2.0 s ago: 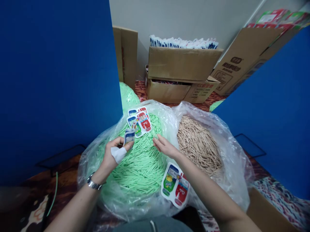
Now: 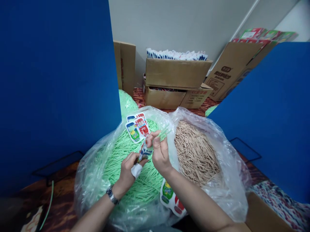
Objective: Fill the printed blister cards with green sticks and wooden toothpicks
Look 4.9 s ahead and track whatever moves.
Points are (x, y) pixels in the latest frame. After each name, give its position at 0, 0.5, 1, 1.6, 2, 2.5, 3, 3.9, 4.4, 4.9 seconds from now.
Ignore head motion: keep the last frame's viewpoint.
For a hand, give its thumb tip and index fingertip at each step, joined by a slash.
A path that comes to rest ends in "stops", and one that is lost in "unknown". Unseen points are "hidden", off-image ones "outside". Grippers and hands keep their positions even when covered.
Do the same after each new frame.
printed blister card: (145, 151) (142, 152) (145, 149) (140, 155) (144, 153) (140, 141) (136, 130) (137, 132) stops
printed blister card: (173, 198) (173, 198) (173, 198) (173, 198) (173, 198) (173, 198) (178, 190) (182, 180) (185, 165) (175, 175)
bunch of green sticks: (162, 135) (152, 141) (145, 149) (142, 151) (140, 152) (137, 139) hidden hidden hidden hidden
left hand: (145, 160)/(142, 161) (143, 159)/(141, 161) (143, 160)/(141, 160) (142, 159)/(139, 162) (143, 155)/(143, 152) (144, 143)/(143, 141) (135, 130)/(132, 129) (172, 192)/(166, 157) (160, 160)/(153, 149) (166, 187)/(163, 158)
right hand: (157, 137)/(153, 139) (150, 143)/(145, 141) (148, 149)/(149, 132) (144, 158)/(142, 141) (151, 142)/(150, 133) (168, 153)/(166, 147) (178, 180)/(182, 177) (175, 174)/(173, 176) (178, 164)/(177, 163) (169, 170)/(167, 171)

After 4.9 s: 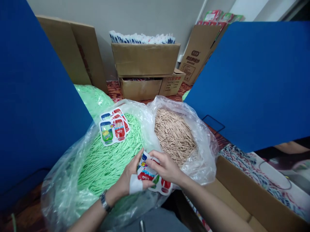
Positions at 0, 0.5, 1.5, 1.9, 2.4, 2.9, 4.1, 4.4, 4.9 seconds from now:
printed blister card: (147, 169) (148, 171) (144, 165) (142, 163) (144, 163) (155, 152) (153, 153) (151, 152) (148, 151)
bunch of wooden toothpicks: hidden hidden hidden hidden hidden (174, 136) (178, 127) (172, 128) (155, 143)
left hand: (149, 178)/(143, 151) (150, 174)/(148, 174) unknown
right hand: (146, 162)/(146, 164) (147, 163)/(153, 166) (162, 134)/(165, 132) (165, 133)/(165, 132) (173, 137)/(171, 136) (175, 140)/(174, 141) (179, 123)/(172, 124) (169, 129)/(164, 129) (158, 141)/(152, 135)

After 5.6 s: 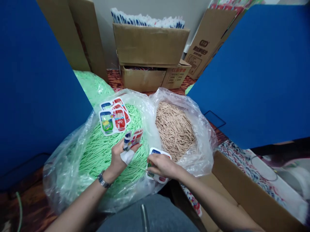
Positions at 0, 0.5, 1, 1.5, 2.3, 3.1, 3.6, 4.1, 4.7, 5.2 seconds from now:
printed blister card: (133, 140) (135, 146) (140, 152) (140, 148) (113, 135) (114, 136) (115, 135) (108, 132) (108, 132) (105, 133)
left hand: (138, 146)/(137, 141) (139, 151)/(138, 146) (143, 158)/(143, 152) (140, 152)/(134, 153) (116, 141)/(109, 145) (116, 142)/(110, 149) (117, 141)/(109, 149) (111, 138)/(105, 145) (111, 140)/(105, 147) (108, 139)/(101, 148)
right hand: (150, 169)/(150, 163) (155, 165)/(151, 157) (153, 143)/(154, 134) (145, 149)/(144, 139) (135, 139)/(131, 135) (138, 141)/(134, 139) (136, 140)/(134, 139) (135, 140)/(138, 142) (135, 146)/(137, 144) (143, 137)/(143, 137)

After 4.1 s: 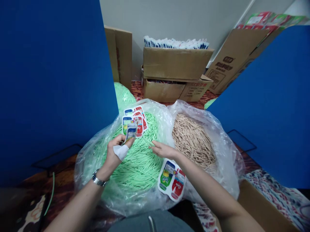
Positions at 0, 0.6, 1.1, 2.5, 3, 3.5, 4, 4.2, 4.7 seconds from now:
printed blister card: (131, 134) (131, 135) (128, 135) (134, 135) (127, 138) (129, 138) (131, 137) (134, 137) (140, 146)
bunch of green sticks: hidden hidden hidden hidden hidden hidden (153, 158) (152, 158) (162, 143)
left hand: (133, 141)/(127, 146) (133, 142)/(127, 148) (130, 141)/(124, 148) (135, 140)/(132, 145) (129, 143)/(124, 147) (131, 145)/(127, 149) (133, 145)/(128, 149) (134, 145)/(130, 150) (141, 154)/(135, 159)
right hand: (151, 147)/(153, 149) (150, 153)/(151, 151) (159, 145)/(158, 146) (153, 142)/(154, 145) (156, 153)/(156, 153) (142, 150)/(140, 151) (156, 161)/(155, 161) (156, 160)/(153, 161) (161, 133)/(159, 136)

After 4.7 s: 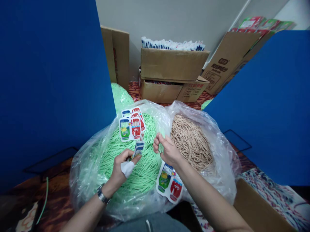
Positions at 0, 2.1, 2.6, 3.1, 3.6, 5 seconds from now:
printed blister card: (139, 148) hidden (130, 129) stops
printed blister card: (170, 183) (170, 183) (175, 178) (180, 176) (181, 169) hidden
right hand: (159, 135)/(158, 137) (175, 176)/(177, 167) (176, 168)/(180, 169) (181, 160)/(181, 163) (176, 157)/(177, 161) (174, 123)/(176, 121)

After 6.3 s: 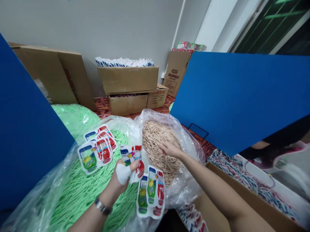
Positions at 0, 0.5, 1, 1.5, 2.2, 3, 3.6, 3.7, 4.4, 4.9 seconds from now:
printed blister card: (132, 159) (141, 148) (153, 147) (130, 161) (124, 171) (106, 170) (88, 169) (88, 169) (84, 168) (97, 166)
bunch of wooden toothpicks: (160, 146) (161, 148) (159, 152) (155, 146) (129, 162) hidden hidden hidden hidden hidden
left hand: (140, 162)/(140, 155) (148, 150)/(148, 143) (159, 153)/(159, 150) (137, 164)/(135, 164) (129, 174)/(126, 177) (107, 174)/(104, 181) (91, 179)/(81, 186) (92, 180)/(82, 187) (89, 177)/(80, 184) (98, 174)/(93, 181)
right hand: (159, 145)/(159, 149) (161, 149)/(161, 151) (155, 154)/(158, 159) (154, 145)/(151, 146) (132, 154)/(127, 152) (100, 169)/(111, 168) (117, 185)/(117, 185) (114, 186)/(116, 186) (114, 181)/(115, 181) (106, 181)/(110, 184)

